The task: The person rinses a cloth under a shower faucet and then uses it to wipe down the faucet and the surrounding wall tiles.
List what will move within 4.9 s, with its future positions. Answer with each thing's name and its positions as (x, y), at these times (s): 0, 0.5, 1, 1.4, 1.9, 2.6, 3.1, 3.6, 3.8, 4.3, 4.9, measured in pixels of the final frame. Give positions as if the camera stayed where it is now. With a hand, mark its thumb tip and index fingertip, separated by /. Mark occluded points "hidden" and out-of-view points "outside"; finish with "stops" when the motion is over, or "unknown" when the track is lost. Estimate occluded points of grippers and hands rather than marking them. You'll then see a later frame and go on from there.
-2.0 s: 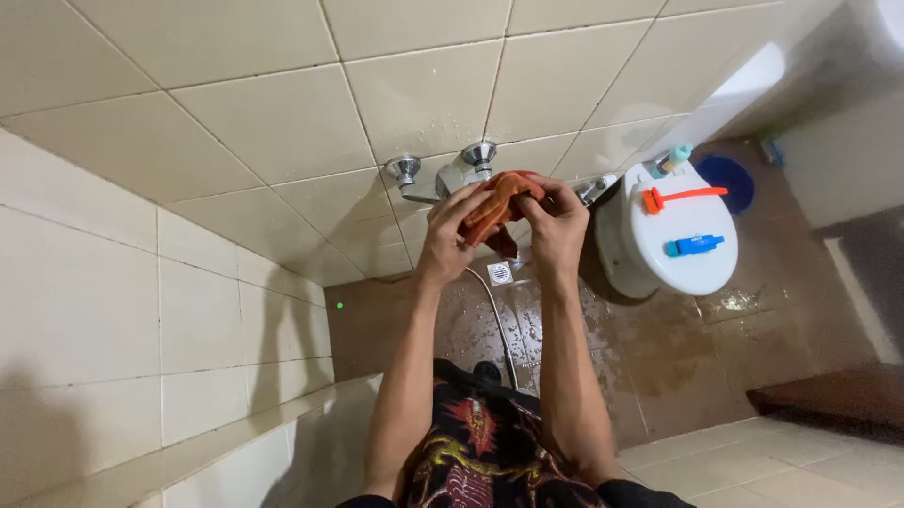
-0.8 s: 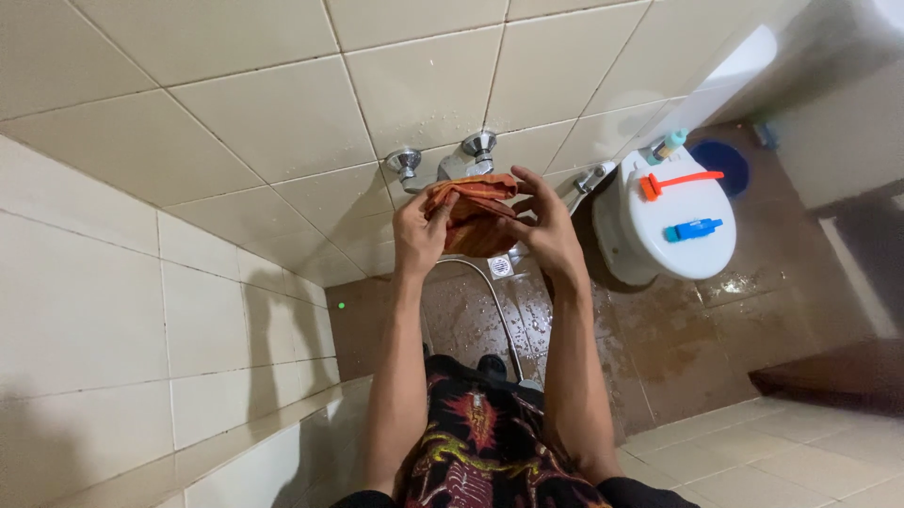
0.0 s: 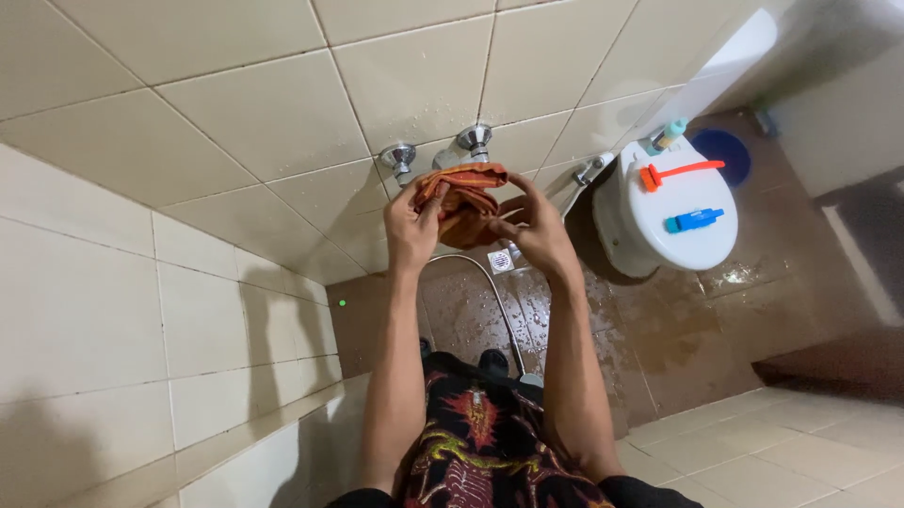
orange-red striped cloth: (465, 202) (483, 210) (492, 193) (487, 197) (484, 224) (475, 197) (493, 196) (480, 218) (478, 214) (480, 218) (454, 178)
left hand: (444, 186)/(442, 176) (464, 223)/(474, 199) (505, 223)/(474, 175) (467, 225)/(472, 191) (466, 229)/(473, 197) (460, 203)/(458, 178) (472, 226)/(478, 190) (459, 226)/(472, 202) (475, 240)/(459, 190) (455, 239)/(447, 207) (408, 197)/(421, 174)
right hand: (490, 223)/(503, 175) (518, 191)/(522, 174) (504, 191)/(519, 168) (499, 209)/(515, 165) (491, 206)/(498, 194) (491, 191)/(500, 170) (507, 205)/(519, 169) (499, 215)/(491, 193) (496, 214)/(493, 194) (499, 211)/(494, 190) (490, 178)/(483, 163)

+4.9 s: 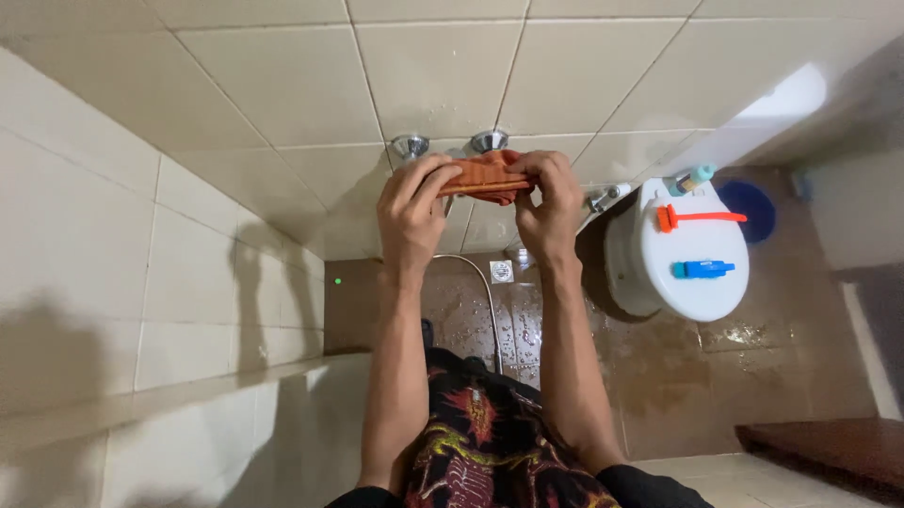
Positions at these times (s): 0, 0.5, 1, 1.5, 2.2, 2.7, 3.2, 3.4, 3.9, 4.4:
orange-red striped cloth: (483, 176) (463, 154) (460, 168) (452, 159) (447, 162) (451, 177) (457, 185) (458, 186) (471, 179) (474, 169)
left hand: (435, 186)/(452, 166) (427, 156)/(437, 155) (437, 204)/(445, 174) (454, 182)/(448, 163) (473, 200)/(447, 168) (461, 203)/(444, 174) (456, 206)/(444, 177) (443, 207)/(444, 176) (451, 205)/(445, 158) (454, 170)/(445, 133)
right hand: (519, 183)/(515, 167) (500, 163)/(490, 149) (496, 193)/(490, 177) (467, 173)/(465, 158) (467, 185)/(454, 156) (465, 177)/(455, 165) (470, 174)/(467, 165) (477, 176)/(470, 167) (484, 205)/(487, 147) (490, 174)/(501, 159)

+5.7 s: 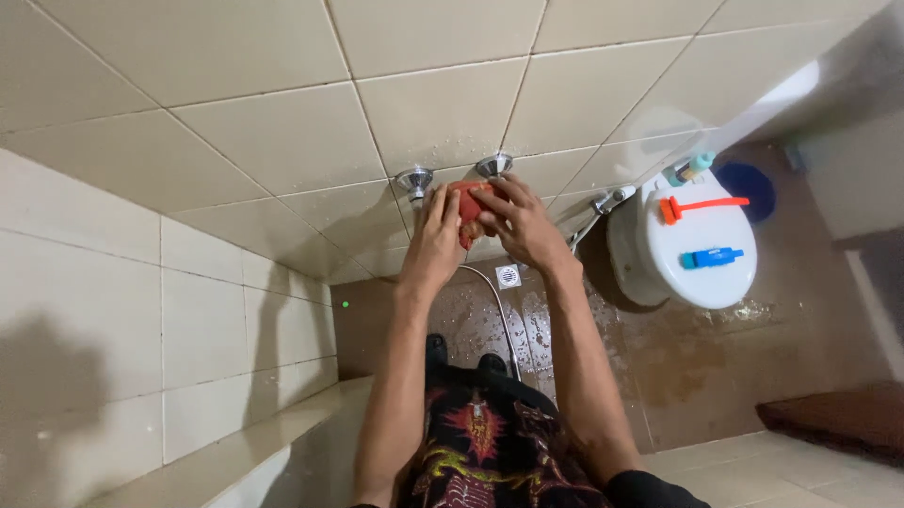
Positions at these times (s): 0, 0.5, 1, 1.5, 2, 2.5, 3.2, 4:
left hand: (459, 227)/(455, 191) (450, 237)/(451, 189) (451, 223)/(449, 177) (457, 232)/(456, 186) (449, 236)/(445, 200) (464, 220)/(450, 181) (467, 235)/(459, 193) (470, 204)/(464, 173)
right hand: (480, 219)/(476, 192) (476, 222)/(471, 187) (472, 202)/(463, 174) (474, 225)/(470, 181) (482, 224)/(467, 188) (473, 209)/(459, 179) (486, 221)/(475, 190) (485, 197)/(471, 171)

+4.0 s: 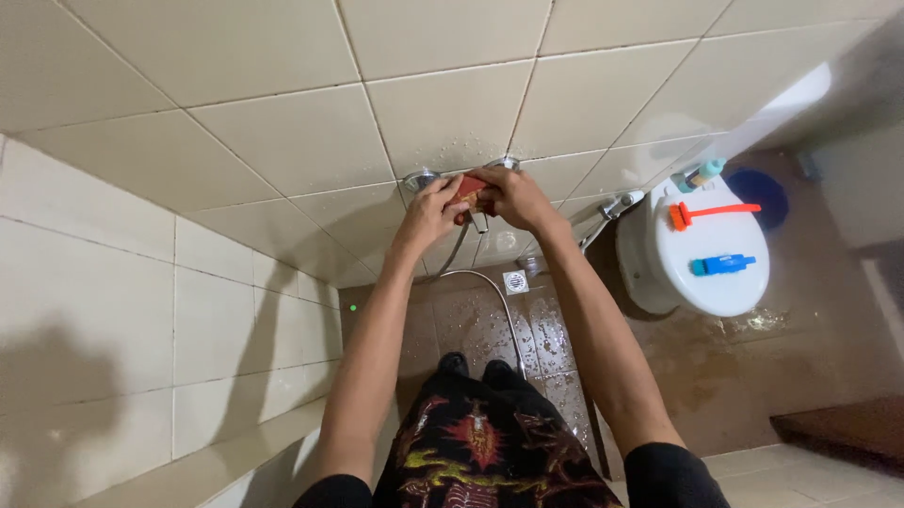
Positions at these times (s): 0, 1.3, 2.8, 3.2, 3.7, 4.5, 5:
orange-red striped cloth: (470, 192) (483, 213) (483, 211) (476, 201) (473, 197) (475, 208) (468, 194)
left hand: (467, 204)/(461, 173) (463, 231)/(471, 196) (461, 228)/(471, 195) (464, 216)/(466, 187) (465, 211)/(463, 181) (456, 227)/(463, 194) (458, 207)/(458, 180)
right hand: (480, 197)/(467, 171) (493, 217)/(477, 188) (499, 214)/(484, 191) (490, 202)/(477, 180) (482, 196)/(473, 177) (497, 208)/(477, 190) (484, 190)/(467, 174)

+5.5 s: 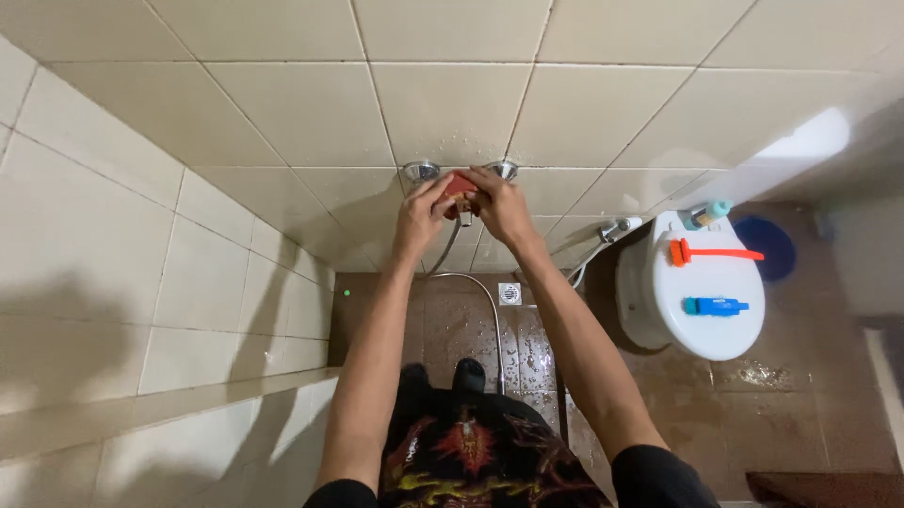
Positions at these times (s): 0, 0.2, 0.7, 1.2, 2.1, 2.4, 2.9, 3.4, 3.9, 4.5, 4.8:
orange-red striped cloth: (459, 189) (459, 193) (457, 203) (462, 192) (464, 198) (468, 206) (470, 190) (468, 185) (470, 205) (465, 217) (463, 211)
left hand: (451, 200)/(450, 171) (447, 207)/(450, 178) (438, 219)/(451, 186) (449, 209)/(453, 180) (454, 215)/(456, 187) (453, 224)/(462, 191) (451, 207)/(461, 176) (458, 199)/(460, 171) (459, 225)/(461, 192) (464, 242)/(457, 210) (457, 227)/(455, 195)
right hand: (468, 192)/(461, 167) (467, 197)/(463, 172) (466, 214)/(465, 184) (468, 194)/(463, 170) (474, 202)/(468, 179) (478, 215)/(473, 187) (487, 193)/(475, 170) (480, 186)/(472, 163) (474, 220)/(474, 186) (477, 226)/(474, 204) (474, 205)/(470, 190)

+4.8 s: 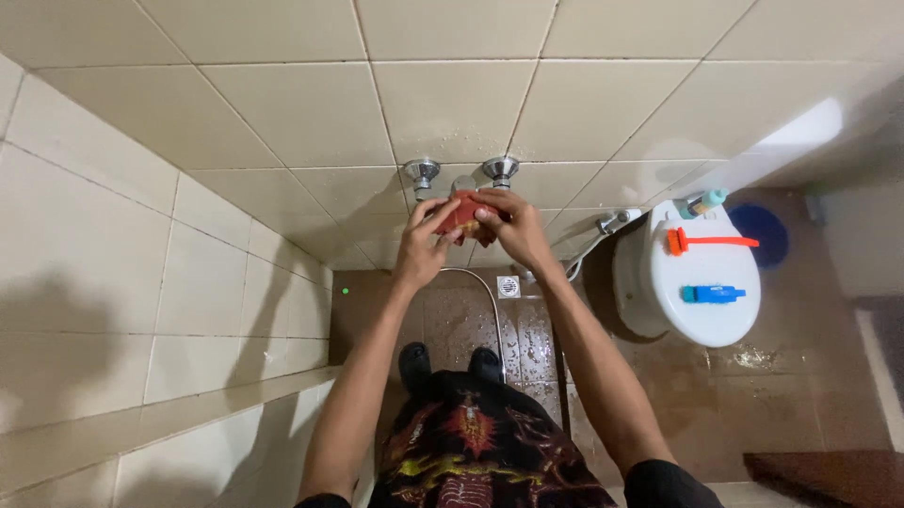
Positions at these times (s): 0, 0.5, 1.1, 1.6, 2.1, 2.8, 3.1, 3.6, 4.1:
orange-red striped cloth: (466, 216) (465, 195) (465, 196) (472, 221) (473, 242) (475, 241) (473, 231) (468, 241) (469, 234)
left hand: (459, 232)/(458, 200) (455, 207)/(456, 177) (457, 204)/(455, 180) (457, 227)/(451, 207) (465, 260)/(449, 230) (457, 253)/(446, 226) (455, 243)/(443, 220) (450, 252)/(443, 229) (447, 242)/(439, 218)
right hand: (477, 210)/(473, 195) (473, 184)/(468, 175) (474, 183)/(472, 176) (486, 217)/(487, 203) (489, 242)/(498, 219) stops

